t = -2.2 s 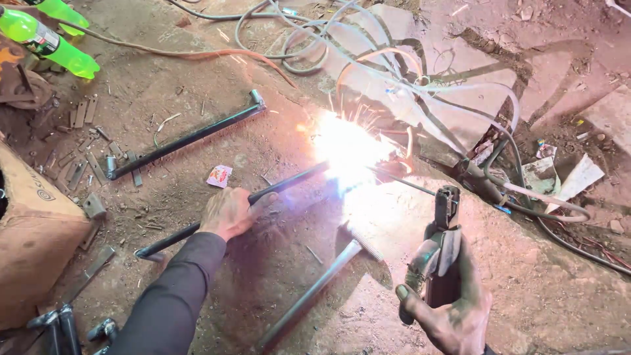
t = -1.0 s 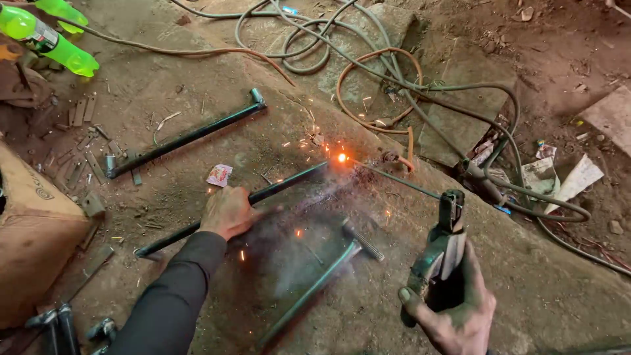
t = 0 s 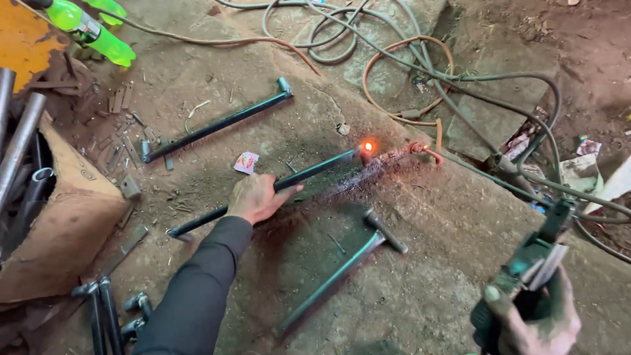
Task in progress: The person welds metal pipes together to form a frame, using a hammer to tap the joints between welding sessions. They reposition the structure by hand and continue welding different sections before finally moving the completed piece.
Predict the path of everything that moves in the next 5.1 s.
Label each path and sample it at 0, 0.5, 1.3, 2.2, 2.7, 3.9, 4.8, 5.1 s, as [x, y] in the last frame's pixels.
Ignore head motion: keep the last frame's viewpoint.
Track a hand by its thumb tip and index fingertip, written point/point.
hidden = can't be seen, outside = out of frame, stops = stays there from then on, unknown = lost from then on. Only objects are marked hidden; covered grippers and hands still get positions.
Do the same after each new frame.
dark metal pipe with short end sockets: [268, 190] [268, 187] [254, 176] [131, 119] [162, 176] [176, 103] [185, 121] [184, 127]
welding electrode holder with rod: [527, 276] [560, 289] [587, 309] [566, 319] [554, 317] [420, 254] [425, 253] [426, 258]
left hand: [301, 189]/[271, 194] [300, 187]/[271, 190] [279, 175]/[262, 171] [143, 97]/[163, 127] [147, 153]/[178, 174] [224, 93]/[237, 117] [220, 103]/[231, 128] [219, 106]/[229, 133]
right hand: [491, 289]/[538, 257] [516, 306]/[567, 283] [544, 326]/[595, 295] [522, 337]/[581, 310] [504, 341]/[570, 299] [383, 291]/[442, 219] [393, 287]/[457, 220] [389, 288]/[451, 221]

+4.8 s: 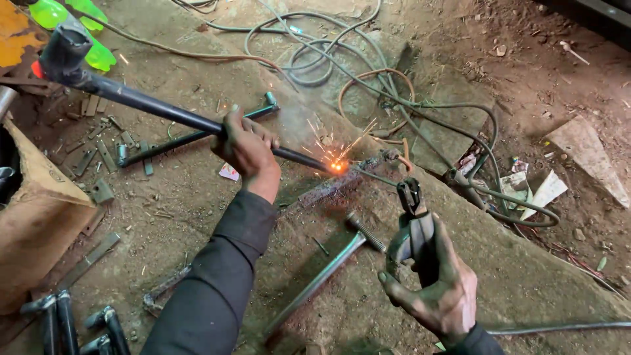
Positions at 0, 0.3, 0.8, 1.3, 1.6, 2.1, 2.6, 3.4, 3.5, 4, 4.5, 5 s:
dark metal pipe with short end sockets: [197, 121] [197, 126] [197, 130] [163, 119] [197, 128] [195, 127] [191, 134] [194, 140] stops
left hand: [233, 107]/[240, 130] [231, 109]/[237, 136] [231, 114]/[237, 140] [231, 112]/[238, 140] [229, 111]/[238, 137] [216, 106]/[239, 126] [208, 113]/[222, 136] [210, 120]/[219, 142] stops

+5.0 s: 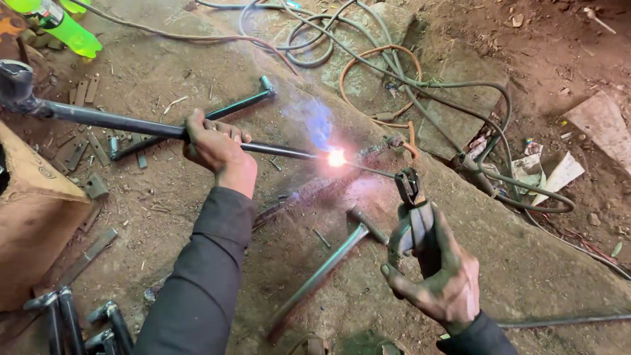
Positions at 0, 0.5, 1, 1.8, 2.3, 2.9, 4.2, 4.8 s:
welding electrode holder with rod: [416, 230] [423, 228] [424, 232] [419, 231] [415, 232] [424, 232] [418, 232] [431, 234]
right hand: [391, 269]/[442, 204] [394, 267]/[447, 203] [396, 267]/[447, 204] [392, 269]/[442, 203] [390, 267]/[439, 201] [401, 260]/[446, 206] [394, 269]/[441, 204] [403, 260]/[450, 210]

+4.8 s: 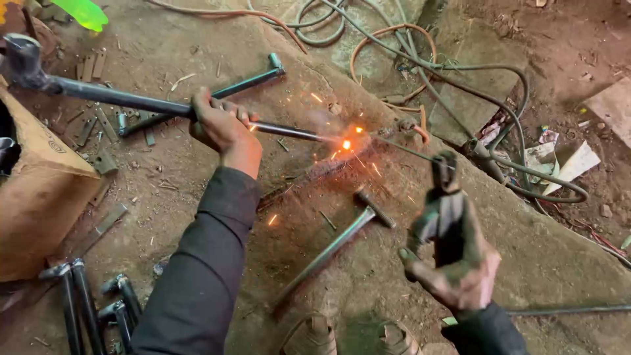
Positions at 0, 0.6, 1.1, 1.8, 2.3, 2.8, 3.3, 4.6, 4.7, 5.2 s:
dark metal pipe with short end sockets: [183, 110] [191, 125] [190, 117] [185, 118] [185, 119] [187, 120] [185, 119] [188, 125] stops
welding electrode holder with rod: [441, 217] [469, 227] [427, 225] [420, 224] [421, 222] [424, 218] [424, 219] [426, 216] [430, 214] [425, 219]
left hand: [199, 87]/[214, 114] [184, 99]/[207, 121] [193, 92]/[213, 117] [198, 98]/[212, 110] [195, 97]/[211, 123] [192, 98]/[209, 122] [192, 99]/[210, 120] [192, 103]/[208, 122] [191, 104]/[209, 125] [195, 106]/[210, 127]
right hand: [410, 242]/[461, 193] [436, 256]/[501, 203] [399, 259]/[454, 197] [392, 259]/[419, 203] [394, 257]/[447, 192] [401, 253]/[455, 191] [394, 250]/[409, 223] [395, 250]/[427, 194] [403, 247]/[454, 189] [396, 256]/[427, 198]

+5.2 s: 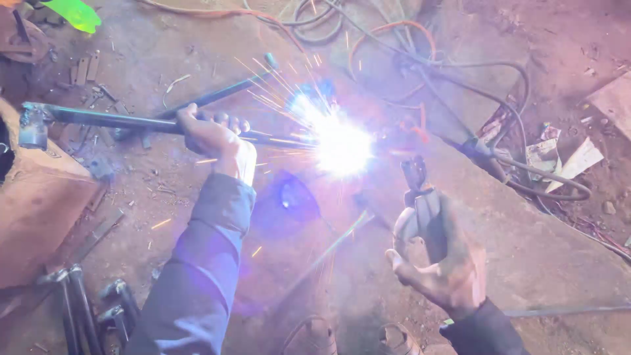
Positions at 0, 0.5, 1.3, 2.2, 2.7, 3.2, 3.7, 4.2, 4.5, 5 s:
dark metal pipe with short end sockets: [180, 127] [183, 126] [242, 210] [282, 238] [291, 233] [288, 236] stops
welding electrode holder with rod: [423, 219] [426, 212] [465, 227] [489, 247] [467, 240] [447, 234] [449, 234] [442, 233] stops
left hand: [187, 106]/[204, 127] [186, 105]/[203, 127] [207, 205]/[241, 212] [301, 232]/[286, 233] [303, 223]/[300, 233] stops
right hand: [394, 257]/[425, 197] [400, 247]/[453, 183] [432, 257]/[499, 208] [453, 279]/[525, 232] [436, 270]/[501, 216] [414, 266]/[476, 205] [419, 261]/[477, 207] [413, 265]/[473, 204] stops

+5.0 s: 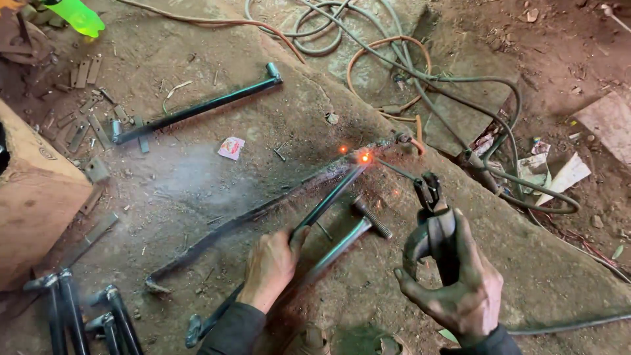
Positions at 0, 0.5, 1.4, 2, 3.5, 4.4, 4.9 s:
dark metal pipe with short end sockets: [282, 244] [283, 243] [283, 242] [286, 242] [277, 226] [275, 229] hidden
welding electrode holder with rod: [434, 239] [436, 238] [433, 238] [460, 250] [433, 234] [414, 226] [415, 232]
left hand: [304, 229]/[296, 238] [304, 230]/[294, 238] [307, 227]/[293, 243] [301, 224]/[294, 245] [294, 206]/[284, 227] [294, 205]/[283, 228] [293, 206]/[287, 215]
right hand: [406, 271]/[463, 209] [406, 268]/[422, 237] [409, 273]/[461, 212] [421, 278]/[489, 224] [403, 269]/[458, 216] [387, 258]/[441, 203] [384, 259]/[432, 200]

